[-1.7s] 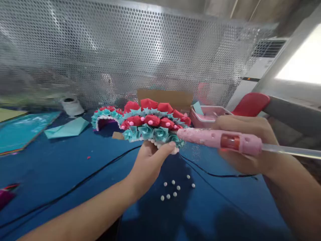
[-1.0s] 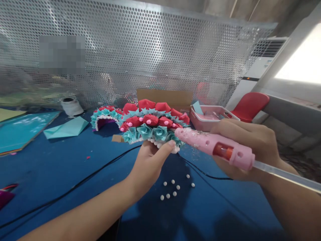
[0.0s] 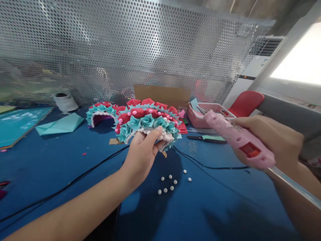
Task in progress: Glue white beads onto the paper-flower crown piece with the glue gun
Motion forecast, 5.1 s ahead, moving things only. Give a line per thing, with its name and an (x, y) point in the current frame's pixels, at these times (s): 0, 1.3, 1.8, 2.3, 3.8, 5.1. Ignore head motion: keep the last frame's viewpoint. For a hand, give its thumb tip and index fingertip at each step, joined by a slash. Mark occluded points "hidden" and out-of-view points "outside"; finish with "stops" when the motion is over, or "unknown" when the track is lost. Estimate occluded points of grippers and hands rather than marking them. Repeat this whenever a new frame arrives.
red and teal paper-flower crown piece: (148, 123) (151, 122) (150, 121) (151, 121) (154, 122) (145, 117)
pink hot glue gun: (240, 139) hidden hidden hidden (208, 157) (220, 122)
white bead: (175, 182) (178, 144) (168, 125) (168, 127) (168, 123) (154, 115)
left hand: (165, 129)/(160, 133) (167, 133)/(165, 138) (172, 135)/(173, 137) (173, 137)/(176, 138) (169, 130)/(165, 133) (164, 126)/(155, 123)
right hand: (231, 136)/(225, 127) (185, 148)/(178, 147) (174, 127)/(170, 129) (174, 128)/(168, 130) (221, 118)/(215, 100) (213, 128)/(210, 128)

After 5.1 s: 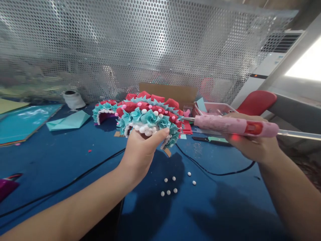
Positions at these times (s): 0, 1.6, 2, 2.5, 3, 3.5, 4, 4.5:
red and teal paper-flower crown piece: (150, 118) (160, 118) (159, 118) (156, 115) (140, 111) (146, 115) (153, 117) (156, 119)
pink hot glue gun: (235, 126) (234, 132) (235, 132) (231, 132) (220, 156) (223, 154) (223, 154) hidden
white bead: (160, 116) (165, 118) (165, 118) (167, 120) (150, 108) (152, 110) (160, 115) (166, 118)
white bead: (190, 173) (190, 173) (190, 173) (190, 173) (190, 173) (190, 173) (188, 152) (182, 127)
left hand: (170, 127)/(160, 124) (175, 130)/(168, 130) (175, 131)/(167, 127) (174, 133)/(167, 131) (163, 120)/(151, 118) (162, 122)/(155, 120) (171, 126)/(159, 128) (176, 130)/(169, 129)
right hand: (225, 131)/(221, 131) (223, 136)/(223, 139) (226, 137)/(226, 139) (226, 139)/(225, 143) (229, 150)/(218, 152) (196, 170)/(189, 170) (193, 154)/(186, 154) (191, 129)/(184, 131)

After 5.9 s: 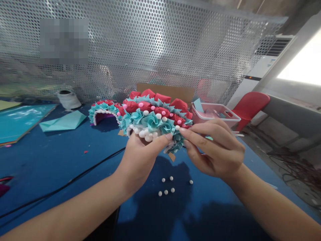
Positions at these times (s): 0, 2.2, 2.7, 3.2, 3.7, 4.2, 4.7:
red and teal paper-flower crown piece: (154, 119) (159, 118) (156, 111) (158, 117) (155, 112) (151, 106) (151, 105)
pink hot glue gun: hidden (246, 145) (253, 136) (258, 135) (233, 134) (215, 142) (218, 142)
left hand: (174, 131)/(167, 128) (161, 118)/(159, 117) (153, 114)/(149, 127) (151, 112)/(156, 122) (154, 117)/(154, 120) (163, 124)/(160, 118) (164, 125)/(161, 120)
right hand: (187, 139)/(181, 134) (225, 140)/(223, 142) (228, 135)/(229, 139) (229, 135)/(236, 145) (217, 135)/(216, 138) (203, 139)/(204, 136) (203, 137)/(204, 137)

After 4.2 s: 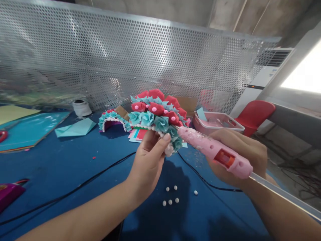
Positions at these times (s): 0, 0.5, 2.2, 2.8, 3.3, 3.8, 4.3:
red and teal paper-flower crown piece: (160, 118) (160, 117) (140, 124) (151, 125) (153, 134) (157, 135) (157, 134)
pink hot glue gun: (216, 151) (218, 151) (217, 171) (217, 171) hidden hidden hidden
white bead: (196, 192) (196, 192) (196, 192) (191, 191) (176, 142) (178, 141) (171, 144)
left hand: (170, 134)/(167, 129) (171, 135)/(168, 130) (156, 125)/(148, 130) (169, 136)/(160, 140) (167, 136)/(166, 138) (168, 139)/(164, 142) (178, 145)/(172, 144)
right hand: (205, 148)/(206, 145) (205, 146)/(207, 146) (221, 167)/(207, 158) (195, 189)/(191, 191) (183, 143)/(178, 142) (184, 143)/(179, 142) (183, 146)/(174, 147)

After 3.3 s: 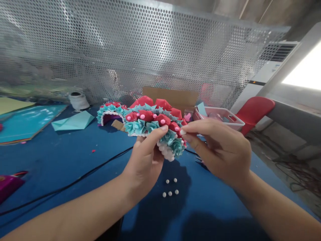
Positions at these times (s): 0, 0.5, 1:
white bead: (183, 132) (184, 131) (176, 134)
left hand: (170, 128)/(169, 129) (171, 131)/(167, 134) (182, 137)/(175, 136)
right hand: (187, 135)/(183, 133) (188, 135)/(183, 133) (187, 138)/(178, 139)

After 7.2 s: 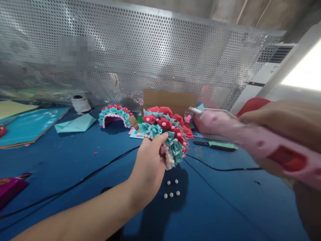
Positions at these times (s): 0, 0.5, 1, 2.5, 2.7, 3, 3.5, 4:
red and teal paper-flower crown piece: (165, 132) (162, 129) (159, 126) (170, 134) (170, 134) (171, 135) stops

